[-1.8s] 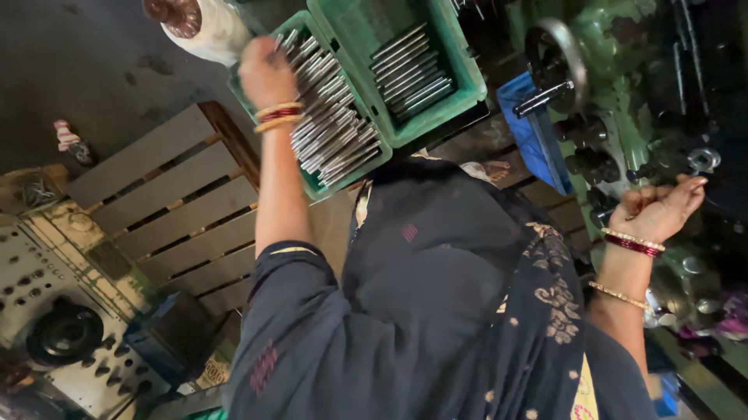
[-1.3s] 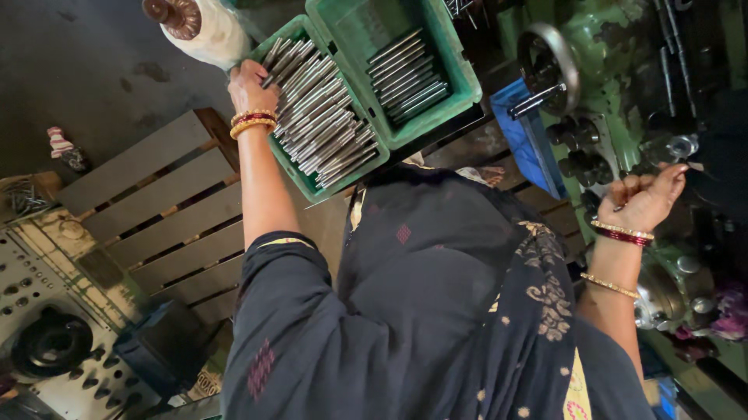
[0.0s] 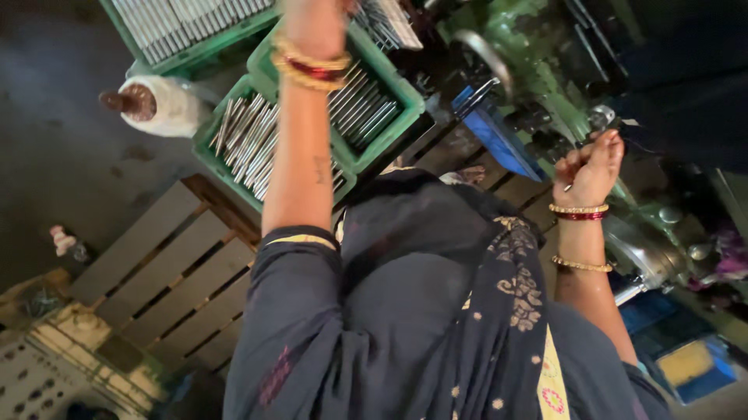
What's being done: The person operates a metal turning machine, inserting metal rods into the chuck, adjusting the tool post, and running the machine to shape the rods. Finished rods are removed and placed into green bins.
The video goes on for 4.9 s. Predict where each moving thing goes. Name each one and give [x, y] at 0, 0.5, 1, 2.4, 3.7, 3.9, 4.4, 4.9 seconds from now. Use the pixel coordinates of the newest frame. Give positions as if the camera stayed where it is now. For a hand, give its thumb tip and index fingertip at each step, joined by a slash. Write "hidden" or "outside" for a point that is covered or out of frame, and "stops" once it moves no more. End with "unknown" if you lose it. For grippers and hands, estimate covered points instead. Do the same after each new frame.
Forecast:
steel rod: hidden [509, 74] hidden hidden hidden hidden hidden outside
metal ring clamp (lathe dog): [603, 118] [527, 58] [540, 72] outside outside outside outside outside
right hand: [612, 135]/[598, 139] [522, 81]/[504, 91] [521, 81]/[508, 89] outside outside outside outside outside

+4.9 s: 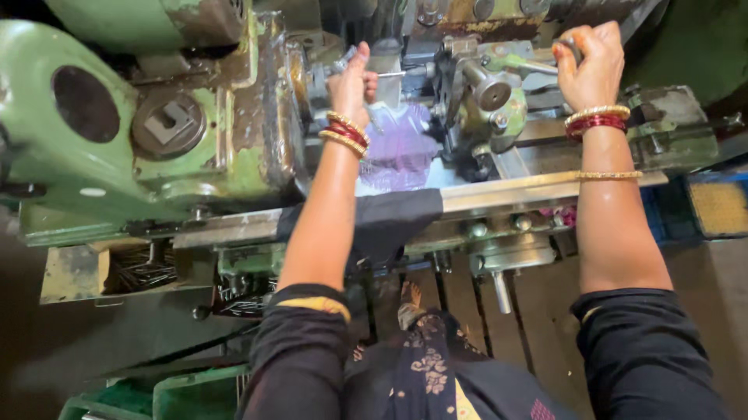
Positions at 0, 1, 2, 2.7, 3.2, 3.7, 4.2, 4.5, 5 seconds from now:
steel rod: [348, 64] [361, 83] [379, 102] [383, 80] [374, 68] [374, 68] hidden hidden hidden
steel rod: [395, 73] [395, 84] [385, 123] [385, 102] [322, 117] [152, 156] [282, 319] [278, 323] [264, 333]
metal ring clamp (lathe dog): [342, 64] [369, 71] [348, 92] [349, 86] [342, 71] [342, 71] hidden hidden hidden
metal ring clamp (lathe dog): hidden [355, 85] [343, 108] hidden hidden [132, 170] [286, 312] [282, 317] [285, 336]
tailstock lever with black knob: [532, 65] [535, 72] [526, 77] [541, 53] [536, 62] [536, 62] hidden hidden hidden
left hand: [363, 45]/[368, 65] [378, 79]/[379, 76] [357, 87]/[364, 97] [348, 83]/[358, 86] [399, 83]/[395, 89] [171, 184]/[141, 166] [289, 318]/[275, 311] [286, 321]/[268, 312] [278, 343]/[276, 329]
right hand: [569, 46]/[570, 43] [569, 83]/[567, 79] [563, 89]/[560, 97] [573, 86]/[569, 72] [604, 198]/[605, 195] [530, 238]/[536, 232] [315, 298]/[316, 304] [300, 302]/[301, 311] [293, 322]/[294, 334]

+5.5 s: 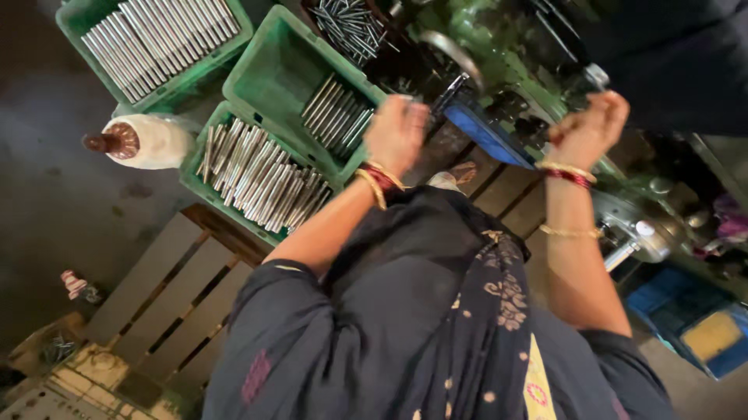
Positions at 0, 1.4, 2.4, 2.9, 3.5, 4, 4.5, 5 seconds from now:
steel rod: hidden [460, 69] [467, 77] [515, 90] outside outside stops
metal ring clamp (lathe dog): [597, 77] [519, 81] [491, 124] [576, 134] outside outside outside outside
left hand: [422, 113]/[410, 110] [446, 79]/[453, 63] [512, 126]/[497, 111] [576, 153]/[550, 138] outside outside outside outside
right hand: [604, 100]/[603, 99] [531, 101]/[524, 109] [492, 122]/[492, 159] [578, 111]/[553, 121] outside outside outside outside

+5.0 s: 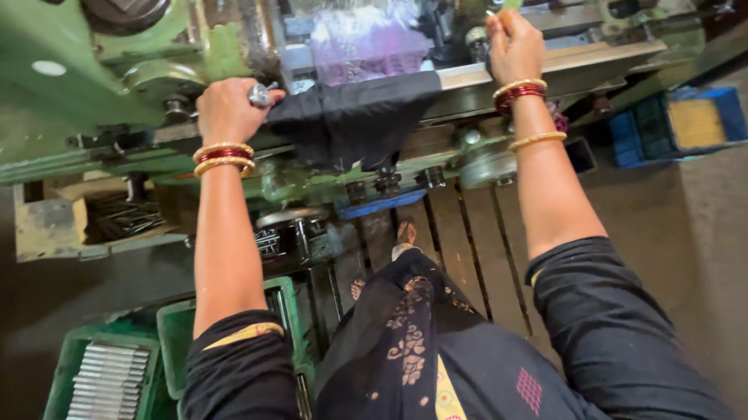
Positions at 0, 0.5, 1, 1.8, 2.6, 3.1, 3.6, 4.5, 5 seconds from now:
steel rod: [236, 99] [227, 105] [231, 103] [232, 84] outside outside outside outside outside
metal ring clamp (lathe dog): [259, 96] [254, 100] [255, 100] [256, 88] outside outside outside outside outside
left hand: [284, 94]/[257, 103] [281, 98]/[255, 107] [281, 97]/[255, 106] [278, 97]/[251, 106] outside outside outside outside [359, 1]/[366, 14]
right hand: [493, 17]/[497, 23] [489, 20]/[494, 29] [485, 20]/[494, 27] [489, 14]/[493, 31] outside outside outside outside outside

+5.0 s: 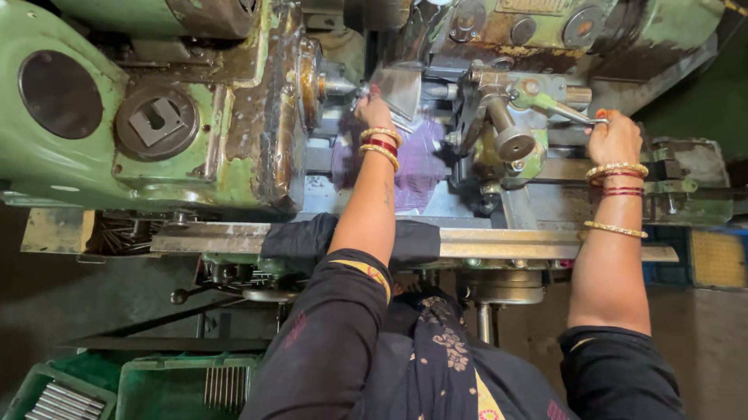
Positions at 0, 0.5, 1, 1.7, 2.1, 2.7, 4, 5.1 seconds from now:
steel rod: [397, 124] [396, 105] [298, 157] outside [218, 365] hidden outside outside
steel rod: [390, 107] [392, 86] [385, 79] [385, 79] hidden hidden hidden hidden
metal ring clamp (lathe dog): hidden hidden hidden outside [250, 304] [230, 358] [181, 387] [282, 338]
metal ring clamp (lathe dog): [361, 90] [357, 88] [350, 76] [350, 76] hidden hidden hidden hidden
left hand: [373, 86]/[378, 96] [358, 76]/[366, 77] [384, 80]/[388, 91] outside [268, 287]/[251, 271] [262, 317]/[258, 296] [248, 319]/[238, 308] [208, 375]/[209, 372]
right hand: [603, 117]/[599, 116] [581, 121]/[579, 118] unknown

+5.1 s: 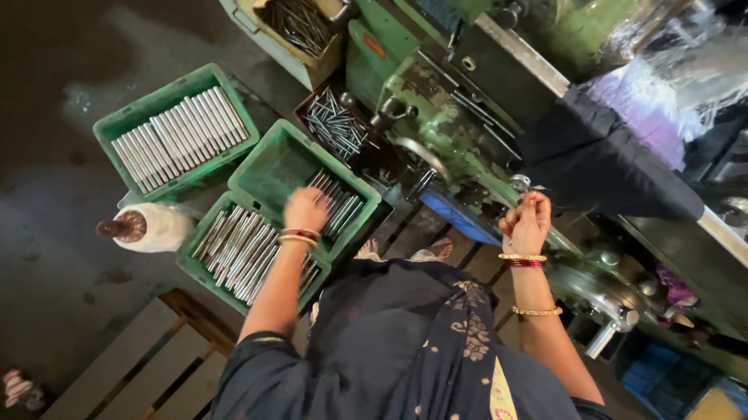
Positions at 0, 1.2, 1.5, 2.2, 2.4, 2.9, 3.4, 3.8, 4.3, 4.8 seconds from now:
steel rod: hidden [206, 241] [222, 242] [170, 205] [246, 164] [369, 179] [340, 205] [420, 215] [402, 212] [410, 212]
metal ring clamp (lathe dog): [521, 183] [491, 195] [492, 193] [491, 191] [442, 201] [463, 193] [451, 182] [440, 189] [418, 178] [424, 180]
left hand: [319, 201]/[317, 200] [218, 238]/[211, 232] [227, 240]/[223, 231] [154, 196]/[157, 194] [245, 168]/[254, 179] [368, 179]/[366, 166] [350, 183]/[358, 173] [432, 203]/[433, 175] [428, 185]/[428, 166] [428, 186]/[427, 177]
right hand: [532, 197]/[527, 201] [505, 202]/[500, 207] [507, 200]/[501, 209] [496, 201]/[493, 211] [463, 207]/[456, 215] [480, 202]/[473, 211] [462, 197]/[456, 206] [454, 199]/[445, 210] [435, 188]/[424, 195] [447, 190]/[444, 193]

